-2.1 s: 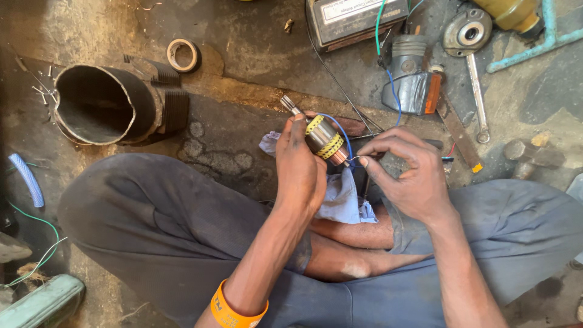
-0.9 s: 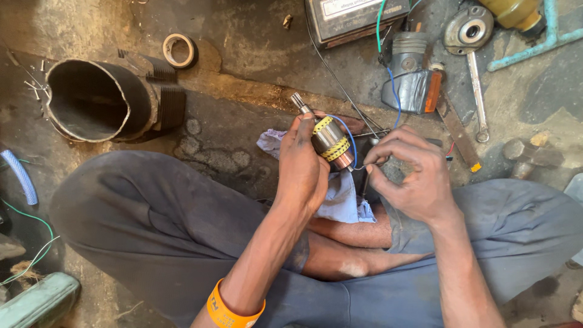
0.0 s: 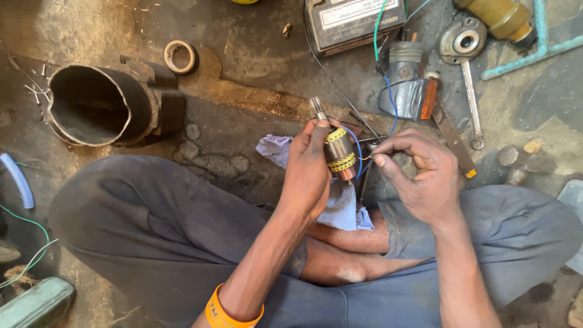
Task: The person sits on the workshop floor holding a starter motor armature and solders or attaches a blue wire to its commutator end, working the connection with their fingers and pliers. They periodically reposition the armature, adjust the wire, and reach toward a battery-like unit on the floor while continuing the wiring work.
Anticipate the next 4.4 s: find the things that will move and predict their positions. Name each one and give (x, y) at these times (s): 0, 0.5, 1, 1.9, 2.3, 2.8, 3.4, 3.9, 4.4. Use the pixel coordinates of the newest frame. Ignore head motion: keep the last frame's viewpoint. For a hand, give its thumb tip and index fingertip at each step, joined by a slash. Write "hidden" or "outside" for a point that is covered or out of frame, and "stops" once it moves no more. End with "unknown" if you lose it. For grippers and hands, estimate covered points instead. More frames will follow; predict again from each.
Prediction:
starter motor armature with yellow bands: (336, 149) (347, 157) (335, 144) (352, 137) (351, 135) (345, 135) (343, 138) (340, 133) (316, 131)
blue wire: (358, 146) (368, 157) (357, 153) (413, 127) (403, 122) (396, 127) (374, 135) (384, 128) (365, 126)
thin black wire with bare tip: (368, 158) (380, 143) (399, 110) (423, 109) (413, 110) hidden hidden (406, 122) (395, 142)
left hand: (323, 120)/(340, 129) (338, 129)/(353, 137) (316, 116)/(334, 120) (349, 128)/(354, 104) (341, 120)/(350, 107) (343, 122)/(348, 110) (344, 130)/(344, 112) (337, 123)/(334, 114) (315, 118)/(311, 110)
right hand: (377, 158)/(380, 152) (385, 148)/(389, 142) (415, 118)/(415, 109) (436, 104)/(433, 95) (427, 108)/(424, 99) (422, 110)/(419, 102) (421, 118)/(425, 96) (420, 116)/(417, 108) (408, 142)/(408, 135)

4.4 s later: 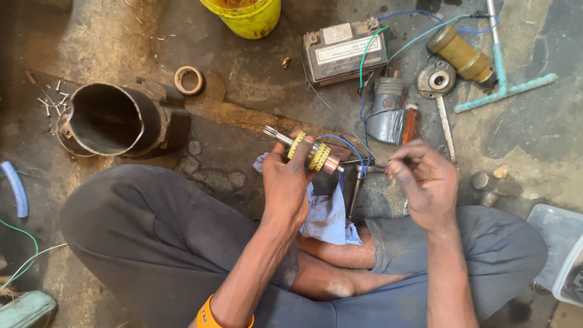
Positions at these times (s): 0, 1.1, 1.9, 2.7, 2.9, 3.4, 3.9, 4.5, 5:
starter motor armature with yellow bands: (309, 152) (318, 155) (319, 158) (318, 159) (317, 159) (317, 160) (323, 165) stops
thin black wire with bare tip: (381, 165) (353, 181) (353, 182) (353, 181) (355, 181) (356, 183) (354, 184) (346, 188) (347, 181)
left hand: (309, 140)/(305, 133) (326, 147)/(315, 133) (327, 150)/(316, 136) (325, 151)/(316, 135) (324, 151)/(315, 135) (323, 150)/(315, 134) (321, 151)/(325, 140) (324, 151)/(326, 141) (319, 154)/(335, 154)
right hand: (392, 165)/(392, 159) (360, 183)/(364, 174) (360, 182)/(364, 175) (360, 182)/(364, 175) (362, 182)/(366, 176) (361, 182)/(367, 177) (360, 187)/(360, 178) (352, 193)/(352, 181) (357, 187)/(352, 175)

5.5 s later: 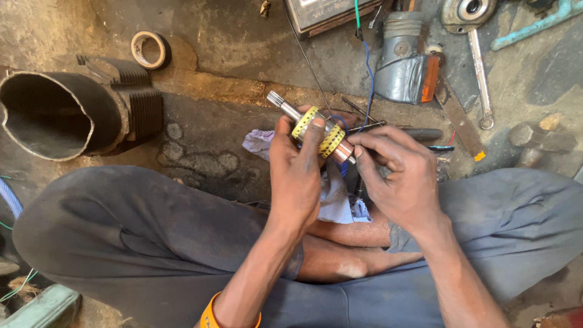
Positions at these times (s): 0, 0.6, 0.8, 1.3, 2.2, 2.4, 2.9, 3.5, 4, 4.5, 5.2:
starter motor armature with yellow bands: (318, 132) (333, 136) (344, 140) (358, 140) (330, 129) (322, 124) (302, 128) (297, 127) (322, 131) (347, 134) (301, 126)
blue wire: (366, 118) (371, 101) (371, 94) (348, 55) (342, 76) (341, 77) (329, 91) (333, 91) (343, 88) (342, 72) (332, 115)
thin black wire with bare tip: (350, 145) (354, 165) (352, 187) (339, 198) (353, 149) (351, 141) (331, 124) (327, 123) (341, 154) (342, 184) (357, 144)
left hand: (318, 119)/(317, 110) (349, 131)/(339, 108) (357, 134)/(356, 105) (361, 135)/(373, 98) (348, 127)/(330, 104) (342, 121)/(319, 106) (297, 116)/(288, 114) (293, 113)/(284, 109) (335, 122)/(323, 104) (351, 128)/(345, 104) (299, 108)/(298, 106)
right hand: (359, 150)/(353, 138) (346, 175)/(336, 156) (357, 178)/(343, 165) (399, 165)/(369, 157) (355, 151)/(338, 148) (354, 150)/(344, 140) (346, 171)/(333, 127) (328, 159)/(329, 128) (327, 172)/(330, 161) (348, 192)/(344, 181) (371, 149)/(357, 137)

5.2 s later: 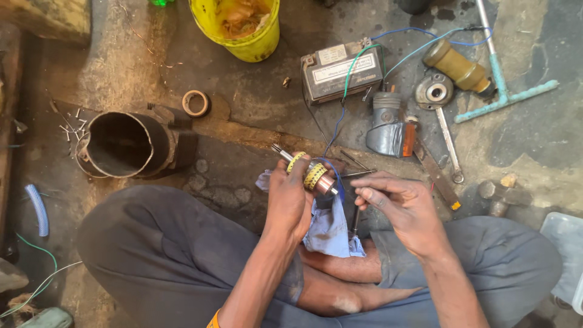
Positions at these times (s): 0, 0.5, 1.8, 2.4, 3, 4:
starter motor armature with yellow bands: (308, 171) (320, 176) (322, 175) (310, 173) (277, 165) (290, 159)
blue wire: (333, 164) (332, 146) (336, 145) (332, 154) (325, 156) (332, 138)
thin black wire with bare tip: (353, 189) (347, 186) (353, 193) (345, 208) (323, 214) (331, 195)
left hand: (307, 157)/(307, 155) (320, 161)/(317, 157) (324, 163)/(322, 156) (309, 158)/(307, 153) (277, 148)/(278, 146) (290, 145)/(290, 142)
right hand: (365, 193)/(353, 183) (355, 192)/(351, 182) (366, 196)/(362, 186) (362, 205)/(352, 198) (327, 217)/(324, 219) (336, 199)/(334, 196)

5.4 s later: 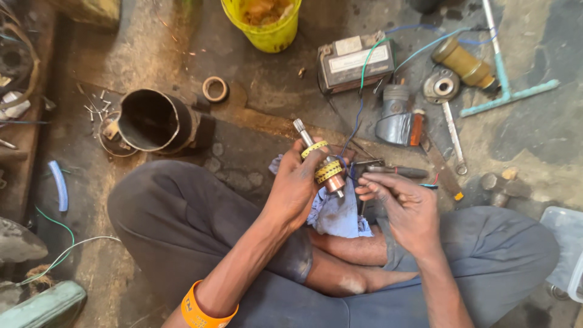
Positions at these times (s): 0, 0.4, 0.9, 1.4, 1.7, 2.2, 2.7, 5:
thin black wire with bare tip: (357, 180) (353, 193) (344, 194) (347, 187) (350, 191) (336, 209) (345, 187) hidden
left hand: (323, 148)/(326, 145) (327, 157)/(329, 153) (328, 159)/(330, 156) (324, 156)/(323, 154) (329, 156)/(326, 150) (331, 157)/(329, 149) (327, 158)/(323, 155) unknown
right hand: (372, 188)/(365, 175) (361, 198)/(361, 184) (355, 204)/(347, 188) (352, 194)/(348, 181) (351, 196)/(345, 185) (343, 211)/(336, 210) (353, 192)/(349, 181) unknown

